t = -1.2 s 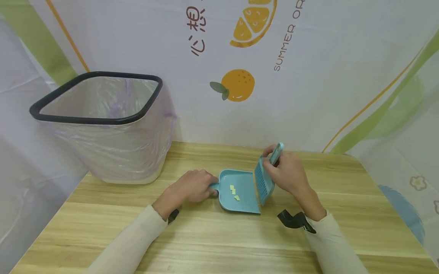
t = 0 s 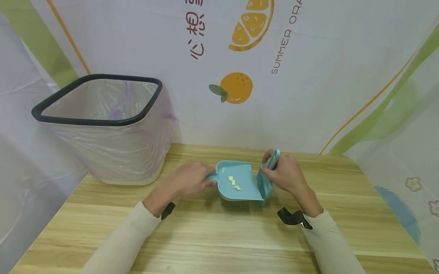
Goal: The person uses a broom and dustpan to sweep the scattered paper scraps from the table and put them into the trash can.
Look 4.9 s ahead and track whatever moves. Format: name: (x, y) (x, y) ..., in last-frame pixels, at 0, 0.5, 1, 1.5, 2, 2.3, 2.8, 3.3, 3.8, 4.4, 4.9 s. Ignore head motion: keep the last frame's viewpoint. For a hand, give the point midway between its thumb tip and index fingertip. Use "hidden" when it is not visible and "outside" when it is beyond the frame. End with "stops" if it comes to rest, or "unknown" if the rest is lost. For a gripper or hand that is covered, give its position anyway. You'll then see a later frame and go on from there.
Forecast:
light blue dustpan: (237, 181) (234, 152) (198, 111) (142, 99) (98, 86) (95, 83) (94, 76) (125, 87) (163, 95) (210, 120) (231, 157)
pale yellow paper scraps: (234, 183) (232, 155) (196, 114) (142, 102) (99, 91) (110, 110) hidden hidden hidden hidden hidden
left hand: (210, 183) (201, 157) (162, 119) (104, 104) (58, 94) (50, 81) (50, 81) (78, 101) (119, 110) (170, 128) (199, 159)

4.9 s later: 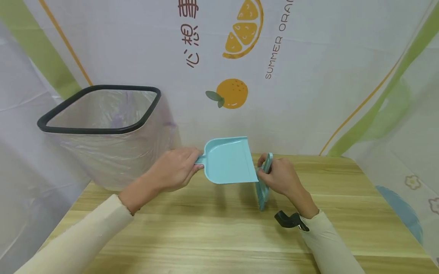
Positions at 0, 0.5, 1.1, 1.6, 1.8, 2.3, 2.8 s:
light blue dustpan: (228, 161) (231, 183) (233, 191) stops
small light blue hand broom: (263, 183) (263, 182) (262, 182) (253, 183) (244, 186) (231, 191) (230, 195)
left hand: (197, 163) (205, 183) (209, 186) stops
right hand: (258, 170) (258, 170) (255, 169) (244, 180) (237, 188) (231, 198) (229, 209)

